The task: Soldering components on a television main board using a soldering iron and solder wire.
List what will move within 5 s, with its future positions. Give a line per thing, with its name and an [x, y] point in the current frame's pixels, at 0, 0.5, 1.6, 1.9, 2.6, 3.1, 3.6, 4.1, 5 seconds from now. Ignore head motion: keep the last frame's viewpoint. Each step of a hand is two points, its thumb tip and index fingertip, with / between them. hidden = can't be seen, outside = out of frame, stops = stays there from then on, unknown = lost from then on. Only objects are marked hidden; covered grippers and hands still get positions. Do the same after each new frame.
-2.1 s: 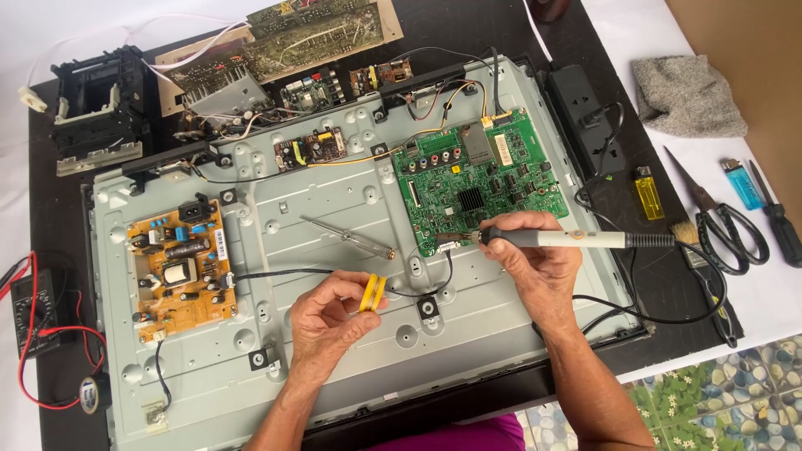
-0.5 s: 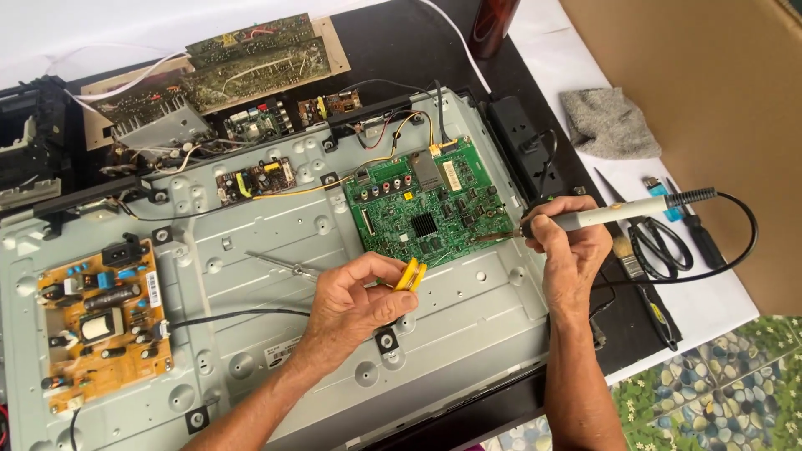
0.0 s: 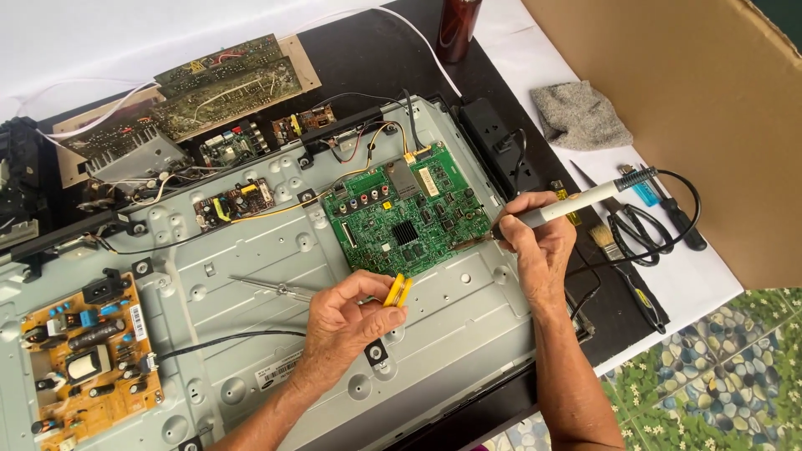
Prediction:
white-handled soldering iron: [553, 212] [550, 211] [547, 213] [548, 213] [547, 213] [544, 216] stops
right hand: [508, 221]/[509, 213] [505, 220]/[505, 214] [501, 222]/[503, 215] [502, 223]/[504, 216] [501, 223]/[501, 220] [498, 226]/[499, 219] stops

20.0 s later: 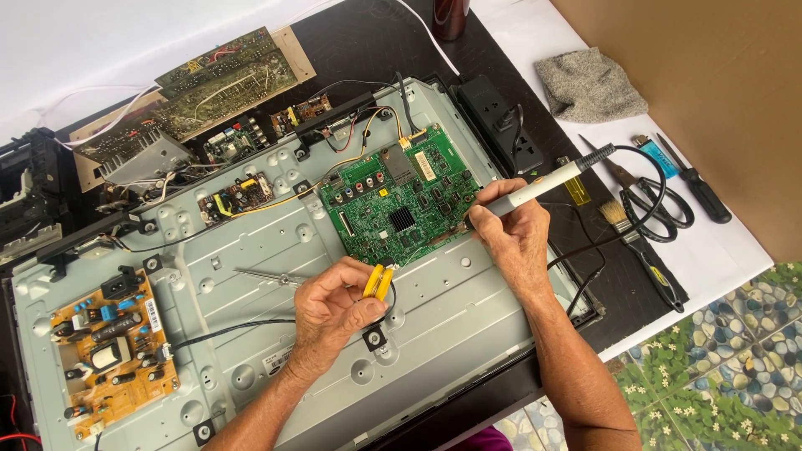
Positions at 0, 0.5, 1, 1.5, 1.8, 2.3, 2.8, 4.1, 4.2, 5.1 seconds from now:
left hand: [384, 304]/[378, 289] [385, 304]/[378, 291] [384, 304]/[379, 292] [384, 304]/[379, 291] [384, 305]/[379, 291] [384, 305]/[378, 290] [385, 303]/[378, 290] [379, 296]/[373, 286] [376, 294]/[373, 283] [365, 286]/[375, 286]

